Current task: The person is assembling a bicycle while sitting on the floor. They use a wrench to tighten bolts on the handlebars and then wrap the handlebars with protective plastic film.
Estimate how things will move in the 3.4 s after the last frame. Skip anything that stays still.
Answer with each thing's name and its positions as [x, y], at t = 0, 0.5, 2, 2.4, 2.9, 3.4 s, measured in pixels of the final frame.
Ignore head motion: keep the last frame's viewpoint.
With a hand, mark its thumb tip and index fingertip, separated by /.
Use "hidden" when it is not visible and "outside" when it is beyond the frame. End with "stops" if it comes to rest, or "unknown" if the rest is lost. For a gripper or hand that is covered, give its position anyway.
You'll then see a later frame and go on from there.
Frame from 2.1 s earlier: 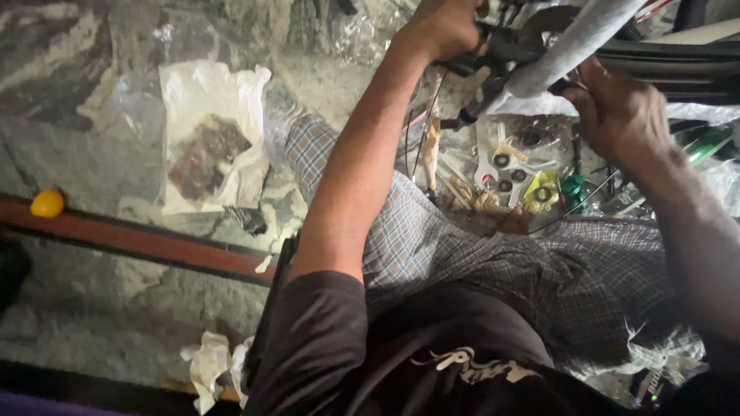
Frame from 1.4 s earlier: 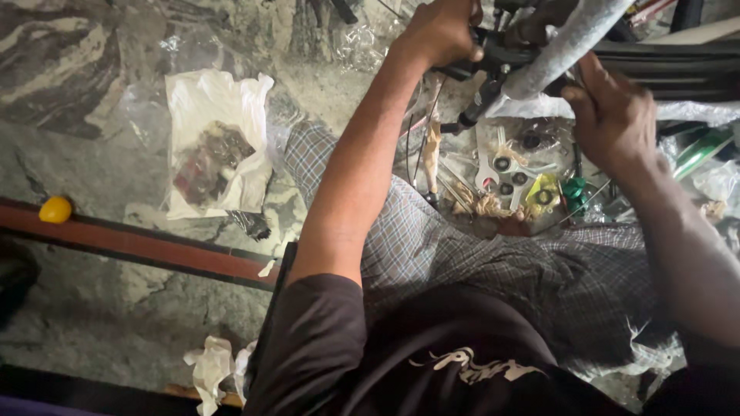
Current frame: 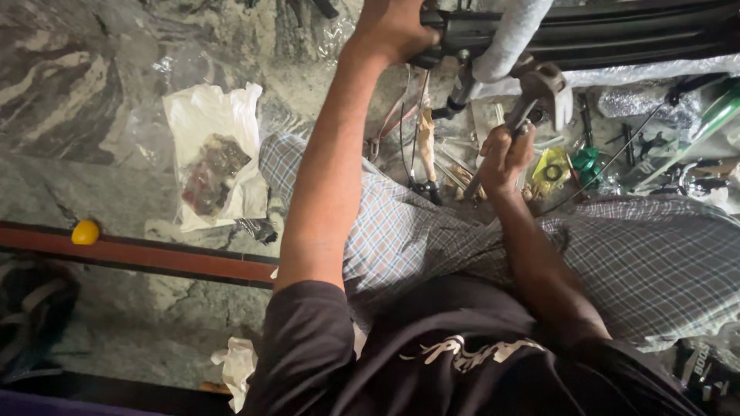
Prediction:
steel claw hammer: [517, 116] [448, 172] [463, 172] stops
right hand: [506, 135]/[504, 133] [444, 178]/[447, 176] [486, 89]/[494, 67] [488, 88]/[485, 83] [490, 98]/[486, 90] [482, 94]/[498, 63]

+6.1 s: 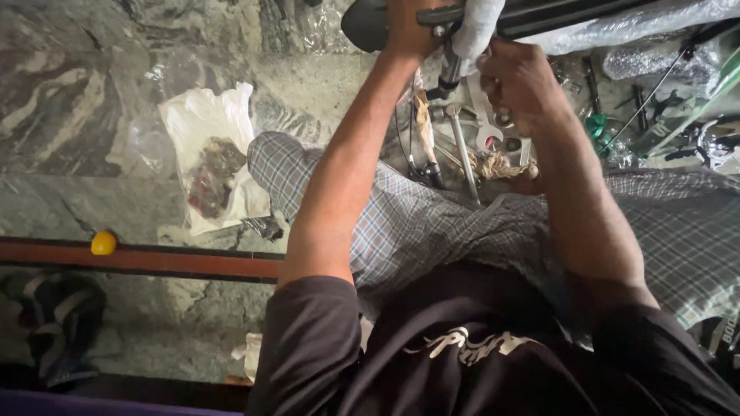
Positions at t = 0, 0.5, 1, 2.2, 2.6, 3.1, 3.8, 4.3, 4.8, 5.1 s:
small silver wrench: [488, 51] hidden hidden [488, 57] [494, 51] hidden hidden hidden [479, 67] [489, 61]
right hand: [491, 82]/[479, 62] [493, 60]/[499, 34] [483, 65]/[495, 29] [486, 80]/[477, 57] [493, 69]/[495, 47] [483, 71]/[487, 30] [487, 68]/[496, 36] [482, 70]/[483, 29] [481, 80]/[473, 72] [495, 75]/[493, 66]

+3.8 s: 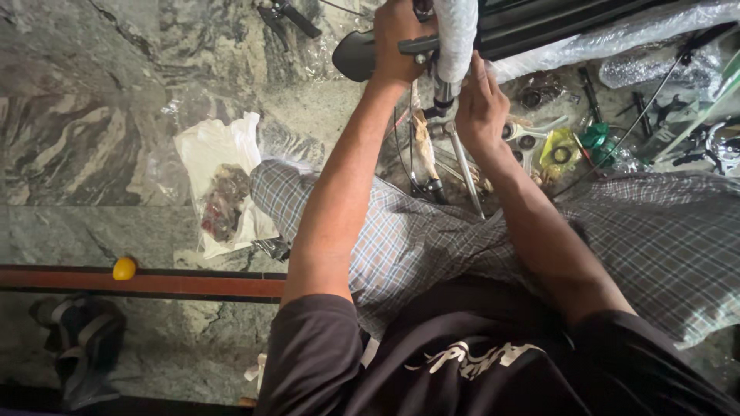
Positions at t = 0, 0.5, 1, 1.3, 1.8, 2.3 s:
small silver wrench: hidden hidden [462, 77] [470, 71] [512, 68] [507, 65]
left hand: [448, 9]/outside [444, 7]/outside [446, 8]/outside [443, 16]/[423, 2] [423, 23]/outside [412, 22]/outside
right hand: [470, 78]/[475, 47] [465, 80]/[462, 41] [464, 90]/[457, 82] [477, 84]/[475, 76] [482, 70]/[479, 66] [471, 69]/[473, 51]

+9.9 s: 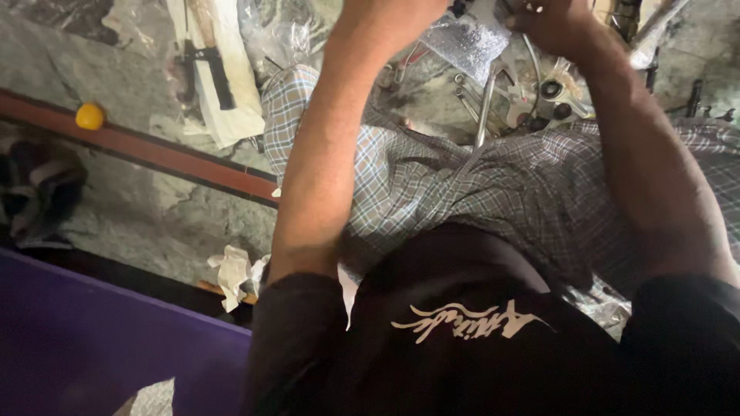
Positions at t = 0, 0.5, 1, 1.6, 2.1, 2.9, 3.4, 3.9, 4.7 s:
long black cable housing: [535, 64] [489, 59] [455, 30] [471, 52] [511, 52] [491, 77] [518, 137] [517, 131] [535, 147]
short black cable piece: hidden hidden hidden [282, 72] [282, 67] [288, 91] stops
right hand: [511, 24]/[522, 20] [476, 23]/[476, 22] [466, 48]/[469, 43] [482, 65]/[486, 56] [536, 69]/[530, 72] [502, 94]/[501, 78] [541, 123]/[536, 124] [464, 138]/[467, 136] [580, 118]/[577, 122]

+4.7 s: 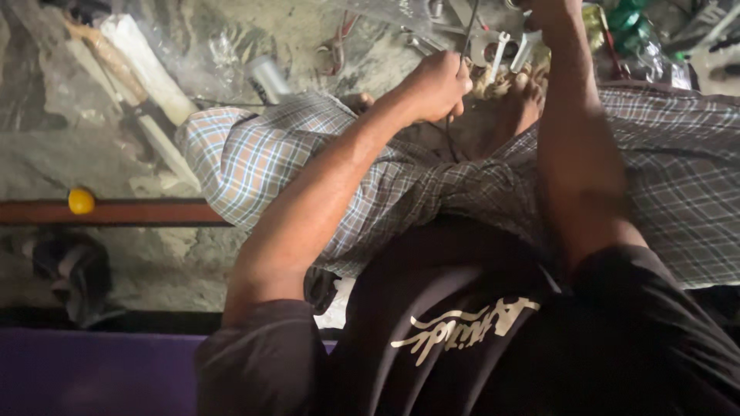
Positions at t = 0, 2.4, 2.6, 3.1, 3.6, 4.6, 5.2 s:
long black cable housing: [464, 58] outside outside outside outside outside outside
left hand: [470, 79]/[462, 91] outside outside outside outside outside outside
right hand: outside outside outside outside [593, 52]/outside [567, 28]/outside [527, 24]/outside

